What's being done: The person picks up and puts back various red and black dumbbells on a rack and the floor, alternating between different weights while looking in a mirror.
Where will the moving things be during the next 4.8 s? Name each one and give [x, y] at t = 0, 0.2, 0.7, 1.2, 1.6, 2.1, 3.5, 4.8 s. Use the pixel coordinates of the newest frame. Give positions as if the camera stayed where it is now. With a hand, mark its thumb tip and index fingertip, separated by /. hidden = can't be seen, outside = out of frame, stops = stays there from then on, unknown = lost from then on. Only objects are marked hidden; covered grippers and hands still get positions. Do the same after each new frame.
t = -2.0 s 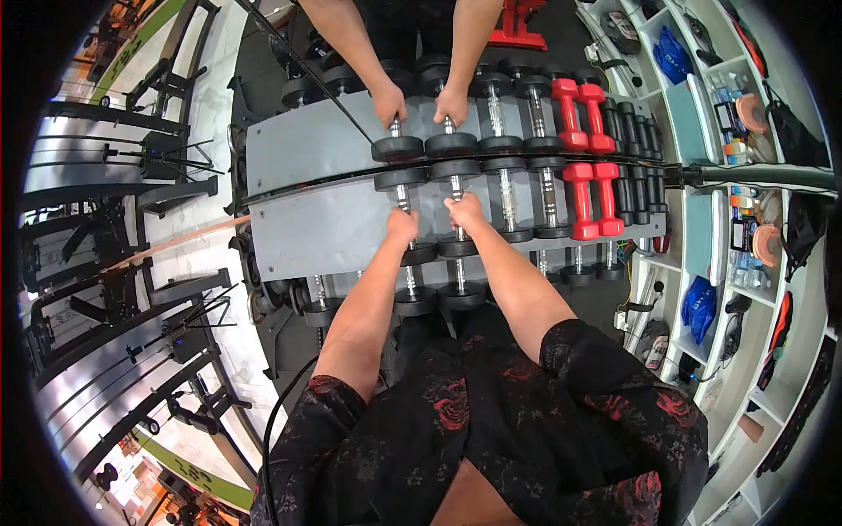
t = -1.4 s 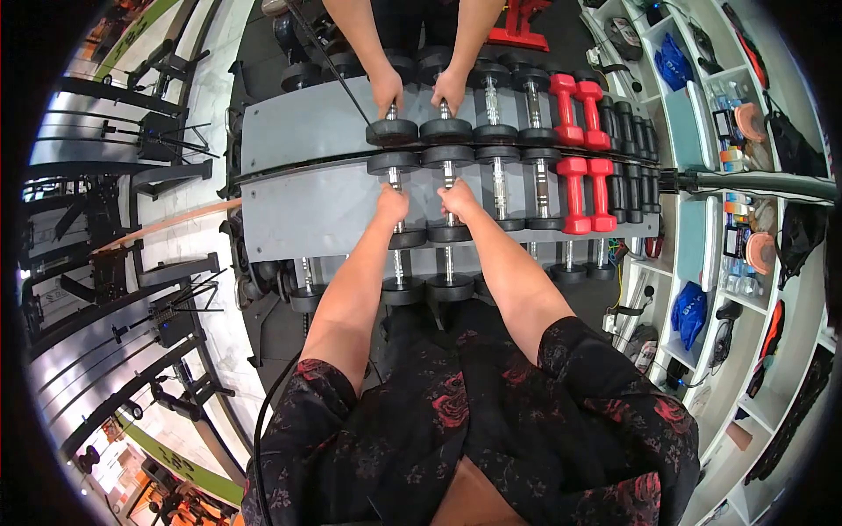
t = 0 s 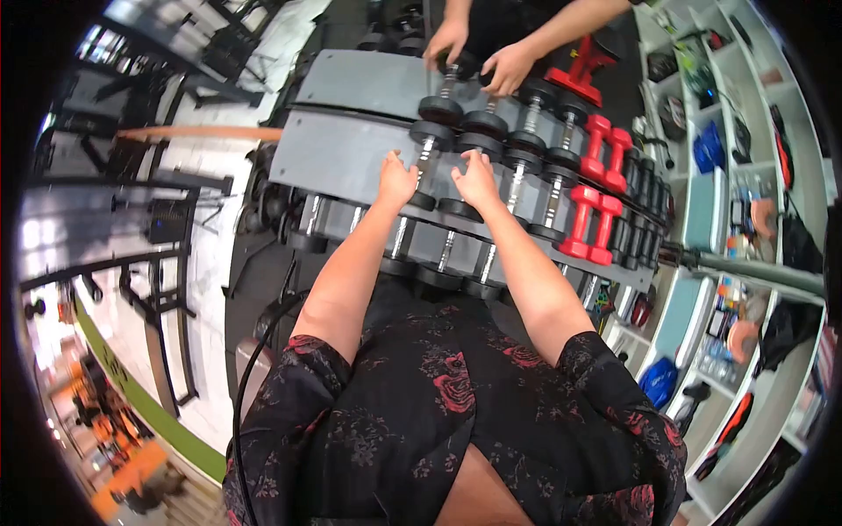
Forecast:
large black dumbbell with chrome handle: hidden hidden hidden [308, 344] [308, 344] [308, 344] [320, 343] [321, 358]
large black dumbbell with chrome handle: hidden hidden hidden [306, 326] [306, 326] [306, 326] [316, 312] [323, 319]
left hand: [411, 166]/[395, 153] [368, 179]/[353, 169] [259, 298]/[248, 296] [250, 403]/[247, 404] [279, 406]/[280, 410] [290, 378]/[293, 382] [313, 340]/[316, 340] [316, 352]/[320, 353]
right hand: [454, 170]/[466, 156] [421, 175]/[430, 158] [288, 261]/[293, 240] [241, 368]/[238, 351] [260, 365]/[258, 351] [274, 344]/[272, 333] [313, 322]/[313, 315] [311, 325]/[316, 325]

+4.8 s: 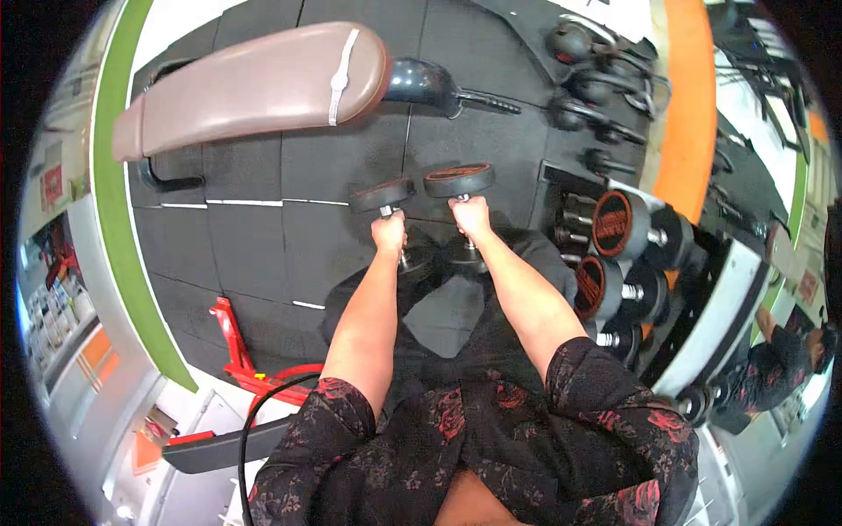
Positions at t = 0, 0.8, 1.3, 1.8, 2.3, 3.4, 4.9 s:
large black dumbbell with chrome handle: [392, 230] [518, 378] [667, 386] [737, 359] [743, 335] [733, 321] [737, 328]
large black dumbbell with chrome handle: [467, 220] [574, 421] [635, 413] [698, 397] [703, 384] [701, 370] [706, 374]
left hand: [399, 213]/[400, 222] [546, 364]/[532, 372] [672, 380]/[668, 383] [735, 359]/[737, 361] [738, 340]/[740, 339] [728, 325]/[729, 326] [730, 377]/[744, 368]
right hand: [454, 199]/[459, 214] [591, 407]/[584, 422] [655, 402]/[643, 409] [715, 385]/[710, 391] [714, 375]/[711, 382] [711, 363]/[706, 366] [689, 437]/[683, 439]

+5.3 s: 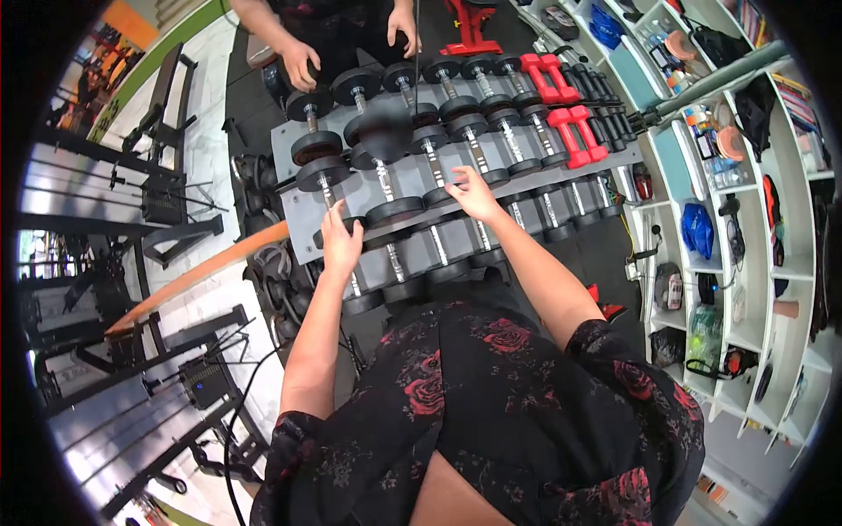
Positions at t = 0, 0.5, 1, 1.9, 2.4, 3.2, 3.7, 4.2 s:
black dumbbell with chrome handle: [435, 168] [435, 168] [435, 168] [435, 168] [435, 168] [435, 168] [435, 167] [423, 181]
left hand: [356, 223]/[341, 202] [457, 214]/[441, 197] [452, 244]/[434, 232] [408, 353]/[396, 341] [430, 320]/[420, 309] [471, 211]/[456, 210] [449, 154]/[434, 154] [437, 155]/[430, 163]
right hand: [446, 187]/[455, 170] [554, 196]/[551, 186] [554, 196]/[547, 187] [519, 268]/[512, 262] [531, 220]/[523, 218] [470, 144]/[468, 149] [470, 148]/[468, 152] [462, 146]/[461, 150]

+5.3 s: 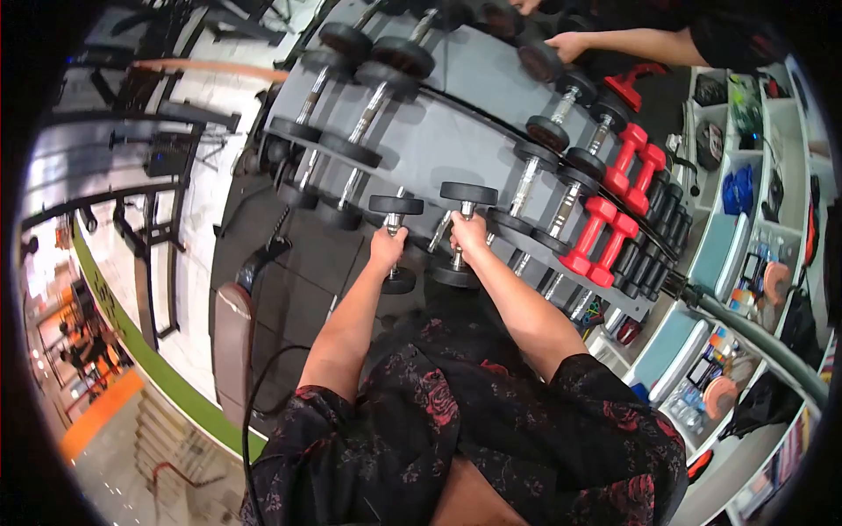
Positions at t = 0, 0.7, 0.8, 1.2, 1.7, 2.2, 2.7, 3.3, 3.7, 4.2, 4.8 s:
black dumbbell with chrome handle: [392, 243] [331, 349] [326, 362] [316, 417] [305, 410] [314, 366] [320, 349] stops
black dumbbell with chrome handle: [462, 235] [363, 325] [350, 340] [304, 390] [284, 381] [296, 342] [316, 322] [311, 330] stops
left hand: [404, 230]/[400, 242] [324, 340]/[326, 350] [318, 357]/[322, 364] [302, 413]/[310, 416] [293, 405]/[297, 409] [304, 363]/[311, 364] [311, 345]/[316, 346] [315, 347]/[314, 350] [287, 374]/[288, 372] [245, 375]/[240, 363] [349, 320]/[347, 298]
right hand: [452, 214]/[456, 221] [346, 313]/[353, 315] [334, 330]/[340, 332] [293, 387]/[296, 386] [280, 381]/[280, 379] [293, 342]/[294, 340] [313, 324]/[315, 321] [309, 332]/[311, 321] [279, 351]/[282, 347] [257, 383]/[259, 372] [407, 316]/[409, 303]

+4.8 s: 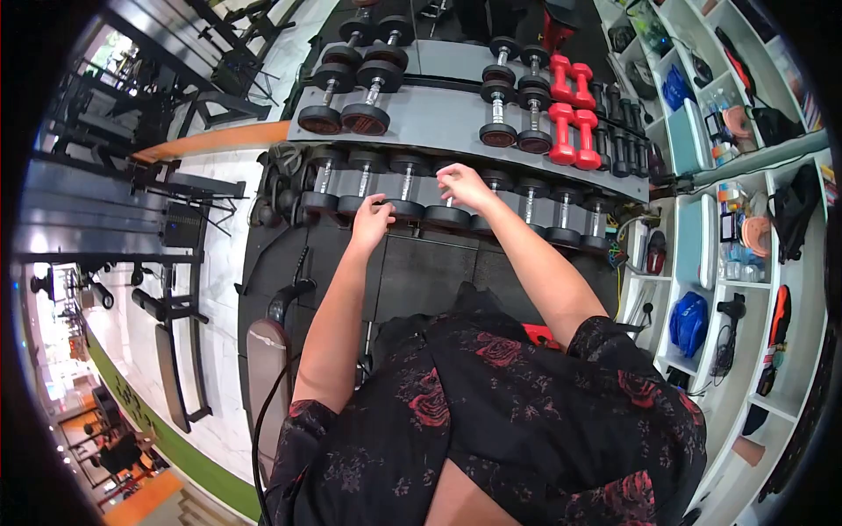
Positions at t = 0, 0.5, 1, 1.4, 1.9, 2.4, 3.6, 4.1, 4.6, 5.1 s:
small black dumbbell with chrome handle: [497, 113] [497, 113] [497, 113] [499, 111] [469, 140] [370, 316] [365, 453] [378, 421] [380, 421] [349, 436]
small black dumbbell with chrome handle: [534, 120] [534, 120] [534, 120] [533, 120] [514, 130] [425, 245] [317, 410] [323, 387] stops
left hand: [391, 204]/[385, 197] [434, 139]/[432, 135] [489, 103]/[475, 99] [502, 91]/[501, 111] [471, 116]/[473, 135] [363, 294]/[368, 305] [361, 449]/[365, 449] [374, 417]/[379, 418] [377, 416]/[380, 420] [356, 417]/[359, 419]
right hand: [439, 177]/[438, 176] [505, 131]/[516, 132] [537, 107]/[548, 113] [529, 99]/[525, 114] [506, 110]/[508, 125] [406, 246]/[414, 245] [315, 416]/[315, 413] [325, 395]/[324, 389] [331, 385]/[325, 378] [337, 390]/[334, 381]

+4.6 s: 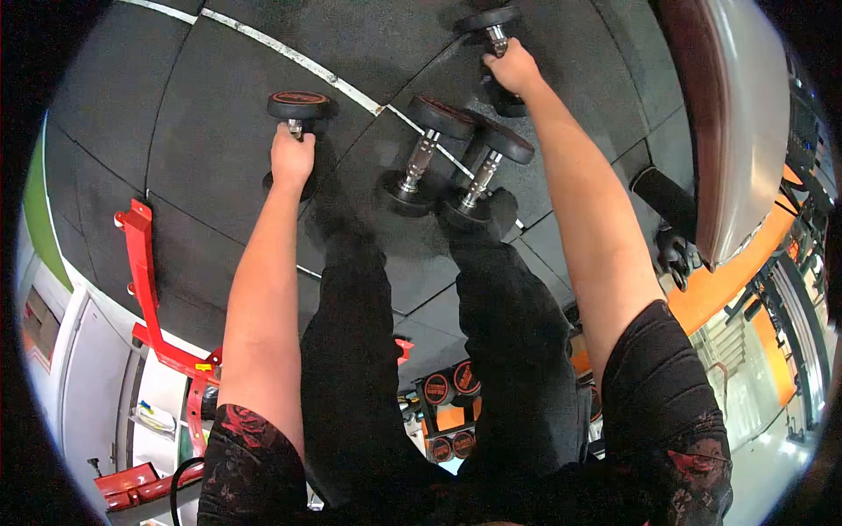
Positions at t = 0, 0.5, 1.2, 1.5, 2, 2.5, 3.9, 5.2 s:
large black dumbbell with chrome handle: [668, 427] [668, 427] [668, 427] [668, 427] [668, 427] [668, 427] [672, 426] outside
large black dumbbell with chrome handle: [638, 443] [638, 443] [638, 443] [638, 443] [638, 443] [638, 443] [631, 456] [566, 513]
left hand: [311, 133]/[291, 127] [419, 323]/[392, 285] outside/[650, 513] [639, 500]/[651, 484] [635, 498]/[641, 487] [672, 470]/[675, 460] [665, 428]/[668, 426] outside
right hand: [480, 57]/[504, 47] [551, 318]/[562, 275] outside/[623, 512] [611, 515]/[609, 505] [609, 502]/[608, 491] [635, 478]/[632, 468] [636, 449]/[634, 449] [581, 502]/[576, 505]

